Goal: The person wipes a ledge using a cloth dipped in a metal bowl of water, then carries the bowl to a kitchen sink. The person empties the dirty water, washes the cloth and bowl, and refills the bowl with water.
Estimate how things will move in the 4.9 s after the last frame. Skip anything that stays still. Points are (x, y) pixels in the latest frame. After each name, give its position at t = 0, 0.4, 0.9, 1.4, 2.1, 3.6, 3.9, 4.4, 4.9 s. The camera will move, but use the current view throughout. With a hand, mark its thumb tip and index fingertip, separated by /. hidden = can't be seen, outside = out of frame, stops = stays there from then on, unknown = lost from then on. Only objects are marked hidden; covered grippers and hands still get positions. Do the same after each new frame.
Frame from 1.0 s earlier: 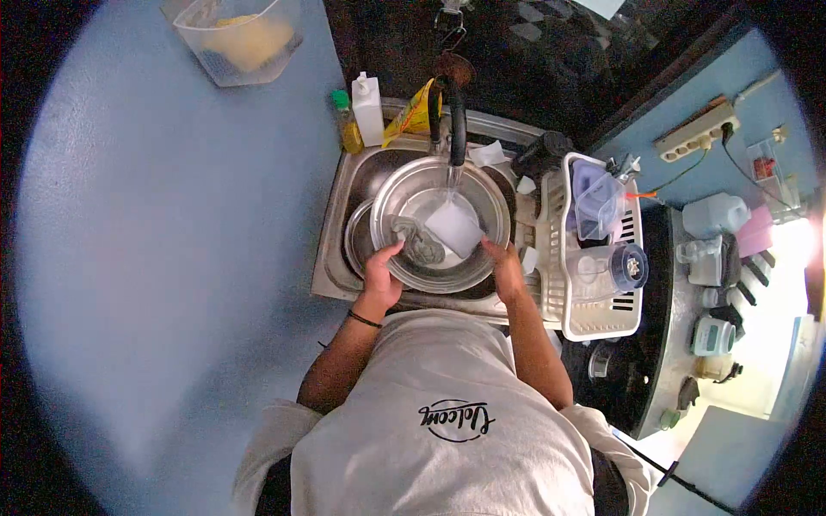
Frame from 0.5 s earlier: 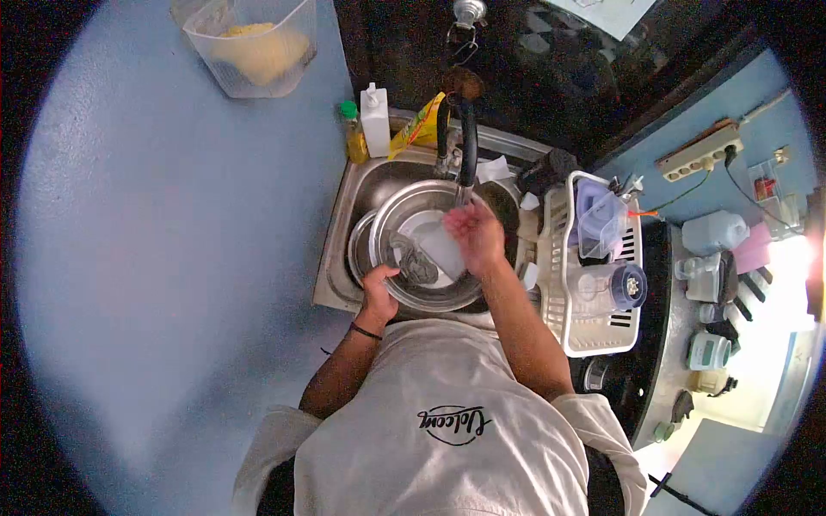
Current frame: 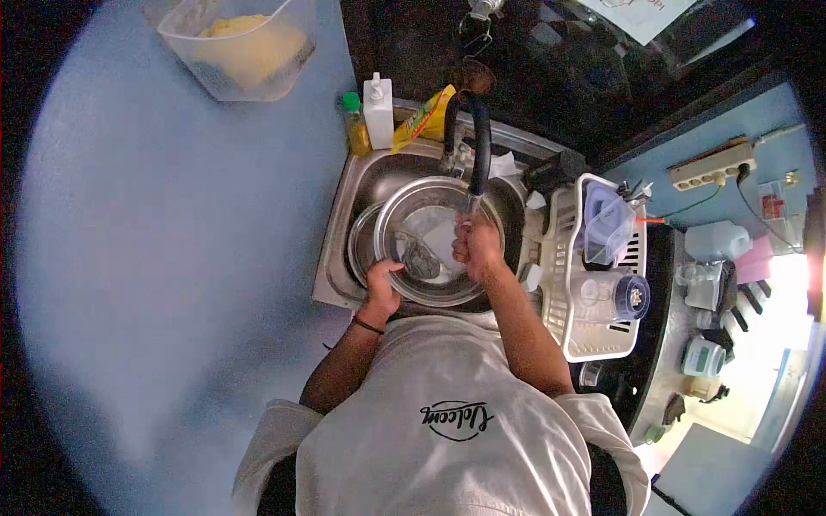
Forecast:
metal bowl with grey cloth and white pad: (439, 243) (444, 234) (447, 233) (453, 239) (460, 253) (442, 246) stops
left hand: (393, 264)/(400, 260) (397, 251)/(409, 243) (401, 248)/(413, 241) (405, 256)/(418, 245) (421, 282)/(428, 260) (394, 267)/(410, 247) (390, 260)/(411, 242) stops
right hand: (467, 212)/(466, 224) (552, 239)/(543, 245) (558, 263)/(550, 261) (566, 280)/(572, 273) (510, 288)/(539, 269) (470, 287)/(483, 269) (484, 274)/(489, 262) (479, 268)/(488, 258) (483, 269)/(497, 256)

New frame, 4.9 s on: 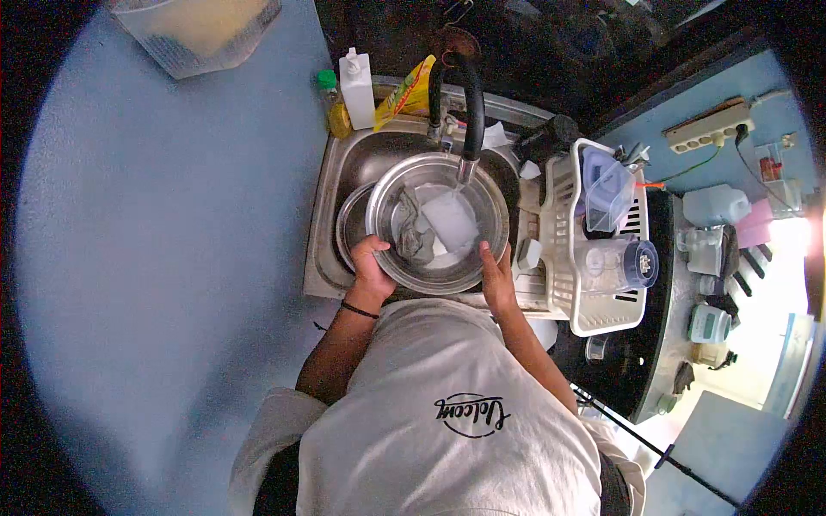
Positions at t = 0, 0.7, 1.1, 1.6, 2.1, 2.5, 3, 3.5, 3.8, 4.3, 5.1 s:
small tap handle: (448, 134) (448, 134) (448, 134) (449, 146) (448, 148) (448, 150) (447, 148) (448, 149) (448, 147) (447, 148) (472, 140)
right hand: (484, 244)/(496, 230) (483, 243)/(494, 228) (506, 211)/(508, 207) (450, 148)/(443, 163) (451, 162)/(442, 162) (445, 168)/(440, 163) (445, 170)/(440, 165) (446, 166)/(440, 164) (445, 165)/(441, 164) (449, 165)/(441, 163) (475, 153)/(471, 158)

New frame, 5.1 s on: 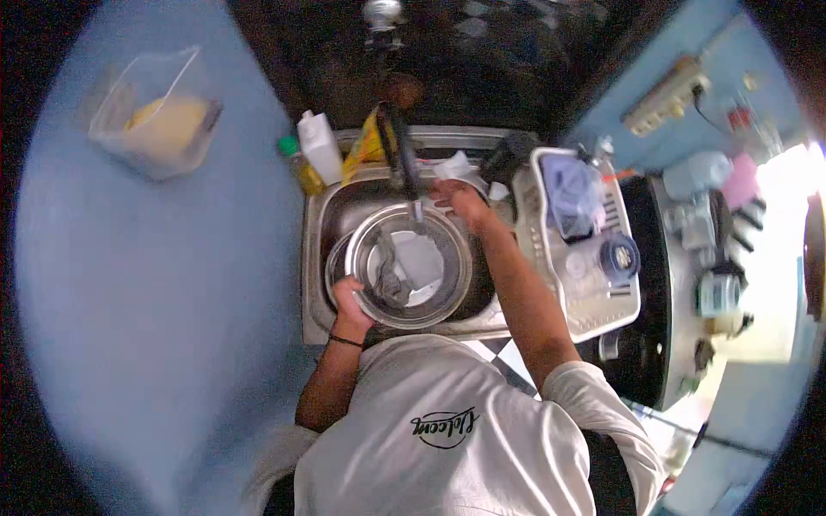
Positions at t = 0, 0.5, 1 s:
metal bowl with grey cloth and white pad: (408, 266) (453, 333) (540, 471)
left hand: (358, 280)/(375, 259) (394, 338)/(419, 314) (511, 460)/(533, 448)
right hand: (434, 188)/(433, 193) (514, 386)/(521, 371) (538, 508)/(539, 490)

